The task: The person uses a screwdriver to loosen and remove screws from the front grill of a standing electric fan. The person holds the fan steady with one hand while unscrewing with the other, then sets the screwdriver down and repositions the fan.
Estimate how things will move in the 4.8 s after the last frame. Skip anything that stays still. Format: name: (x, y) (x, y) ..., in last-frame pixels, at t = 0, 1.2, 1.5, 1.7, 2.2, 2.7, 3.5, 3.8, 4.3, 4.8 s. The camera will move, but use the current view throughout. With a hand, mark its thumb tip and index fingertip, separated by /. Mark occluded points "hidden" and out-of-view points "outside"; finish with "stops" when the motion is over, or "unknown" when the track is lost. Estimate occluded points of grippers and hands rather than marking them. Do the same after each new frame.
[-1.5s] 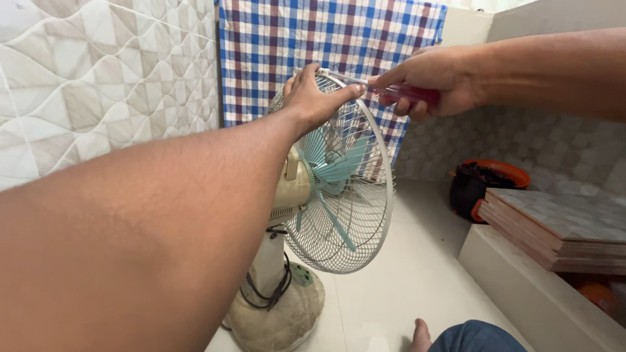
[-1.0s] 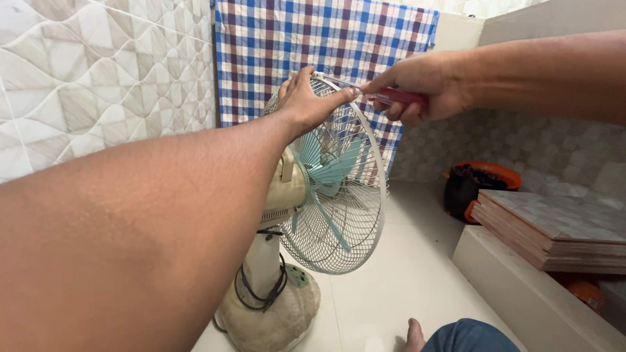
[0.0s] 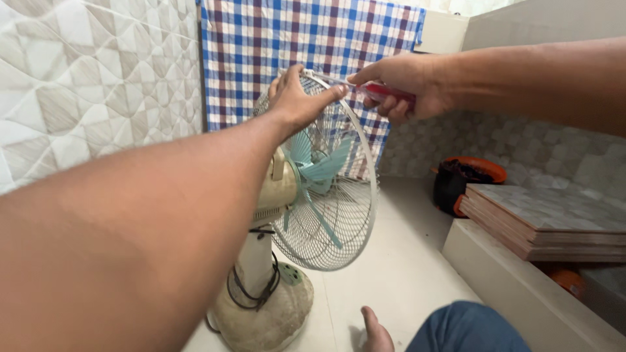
cream electric fan with teal blades: (291, 200) (284, 207) (271, 219) (265, 226) (261, 270) (261, 240) (304, 235) (289, 201) (284, 177) (278, 124)
red-handled screwdriver: (364, 88) (284, 311) (287, 308) (303, 291) (299, 266) (294, 252) hidden hidden (389, 185) (380, 131)
left hand: (343, 94)/(294, 67) (270, 300)/(229, 292) (268, 284)/(242, 277) (265, 288)/(226, 268) (269, 268)/(238, 249) (259, 261)/(231, 238) (246, 160)/(248, 168) (254, 145)/(239, 140) (238, 141)/(223, 150) (239, 109)/(211, 105)
right hand: (358, 77)/(363, 97) (282, 327)/(288, 334) (289, 328)/(290, 327) (297, 309)/(302, 306) (297, 280)/(300, 274) (295, 259)/(292, 250) (314, 195)/(312, 199) (325, 183)/(325, 185) (372, 168)/(368, 171) (379, 137)/(374, 140)

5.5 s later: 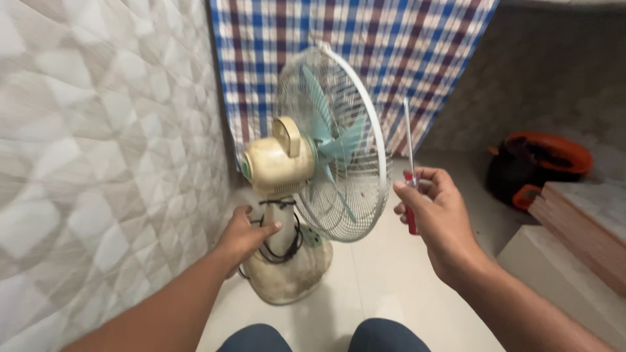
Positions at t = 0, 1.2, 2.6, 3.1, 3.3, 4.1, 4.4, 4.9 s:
cream electric fan with teal blades: (305, 178) (305, 178) (296, 202) stops
red-handled screwdriver: (411, 178) (409, 221) (389, 80) (388, 87) (385, 89) (382, 90) stops
left hand: (279, 226)/(248, 208) (252, 247)/(242, 234) (362, 80)/(331, 46) (359, 86)/(332, 48) (360, 85)/(332, 46) (355, 84)/(349, 61) (357, 86)/(335, 42) (357, 89)/(331, 50)
right hand: (400, 184)/(407, 177) (405, 228)/(399, 220) (401, 88)/(405, 72) (410, 77)/(392, 98) (394, 93)/(391, 111) (418, 72)/(391, 107) (414, 120)/(420, 90) (442, 95)/(421, 120)

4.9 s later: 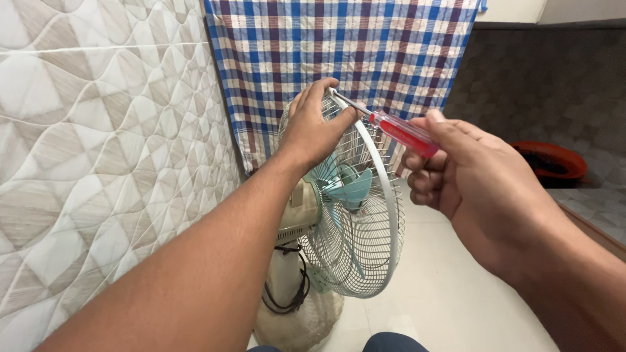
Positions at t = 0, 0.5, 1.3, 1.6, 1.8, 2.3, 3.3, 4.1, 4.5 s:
red-handled screwdriver: (381, 120) (384, 117) (386, 114) (383, 117) (383, 115) (387, 114) (389, 110) stops
left hand: (358, 113)/(333, 80) (363, 111)/(319, 74) (364, 111)/(321, 73) (360, 113)/(338, 83) (359, 111)/(336, 82) stops
right hand: (433, 120)/(417, 140) (424, 131)/(410, 166) (442, 129)/(436, 155) (438, 114)/(418, 163) (424, 130)/(429, 130) (442, 110)/(418, 159) (428, 133)/(436, 122) (432, 130)/(437, 122) (445, 120)/(442, 139)

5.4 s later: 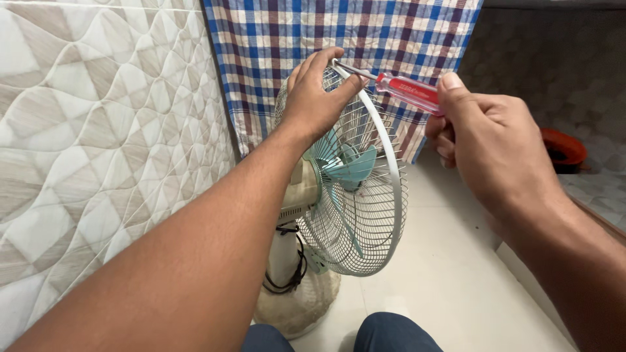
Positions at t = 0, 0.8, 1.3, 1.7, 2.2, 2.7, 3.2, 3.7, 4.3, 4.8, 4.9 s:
left hand: (362, 82)/(339, 50) (363, 81)/(339, 50) (363, 81)/(340, 51) (363, 82)/(342, 53) (364, 84)/(341, 56) (364, 83)/(339, 56) (366, 85)/(340, 50) (366, 84)/(327, 50) stops
right hand: (447, 80)/(424, 131) (446, 80)/(423, 133) (440, 99)/(446, 117) (435, 97)/(444, 99) (447, 78)/(439, 135) (439, 102)/(452, 108) (453, 86)/(442, 109) (448, 99)/(458, 115) (437, 111)/(452, 102) (448, 85)/(432, 135) (443, 89)/(438, 106)

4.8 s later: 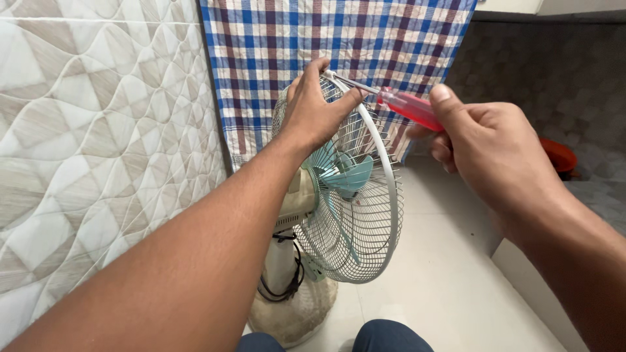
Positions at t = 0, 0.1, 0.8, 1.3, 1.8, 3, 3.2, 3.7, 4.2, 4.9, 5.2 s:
cream electric fan with teal blades: (309, 208) (309, 208) (310, 207) (310, 205) (311, 205) (318, 209) (318, 211) (319, 213) (327, 211) (327, 206) (323, 206)
red-handled screwdriver: (387, 97) (387, 100) (384, 97) (385, 97) (392, 97) (471, 158) (468, 158) (456, 152) (452, 151) (447, 149) (446, 147)
left hand: (363, 95)/(322, 59) (363, 94)/(321, 58) (362, 99)/(322, 57) (362, 95)/(315, 53) (362, 96)/(316, 54) (298, 159)/(277, 139) (295, 162)/(279, 141) (276, 114)/(273, 113) (336, 38)/(333, 73) (342, 32)/(333, 71) (330, 34)/(334, 68)
right hand: (440, 97)/(425, 145) (435, 101)/(431, 117) (434, 92)/(419, 148) (417, 115)/(433, 114) (441, 87)/(423, 147) (445, 165)/(430, 179) (438, 165)/(423, 184) (426, 169)/(405, 182) (421, 171)/(403, 184) (413, 170)/(398, 179) (412, 170)/(399, 181)

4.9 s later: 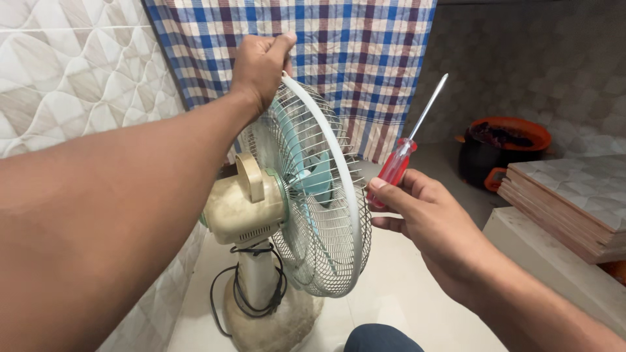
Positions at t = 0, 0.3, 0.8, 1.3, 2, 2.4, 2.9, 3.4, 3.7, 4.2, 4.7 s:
cream electric fan with teal blades: (284, 220) (281, 220) (277, 220) (278, 209) (271, 200) (272, 211) (272, 215) (275, 210) (269, 210) (268, 217) (267, 217)
red-handled screwdriver: (405, 146) (405, 144) (402, 139) (356, 48) (349, 49) (357, 54) (354, 57) (354, 67) (351, 57) (381, 56) (348, 113)
left hand: (291, 32)/(289, 73) (280, 34)/(290, 70) (276, 60)/(295, 76) (282, 76)/(303, 72) (295, 79)/(301, 80) (299, 71)/(304, 71) (303, 81)/(276, 69) (317, 105)/(278, 64) (319, 99)/(277, 63) (304, 85)/(284, 58) (294, 85)/(292, 69)
right hand: (372, 172)/(361, 181) (372, 172)/(362, 183) (372, 163)/(363, 178) (333, 80)/(325, 92) (332, 84)/(327, 93) (339, 87)/(329, 92) (340, 87)/(329, 98) (349, 76)/(335, 92) (342, 79)/(319, 91) (366, 91)/(355, 105) (376, 131)/(386, 161)

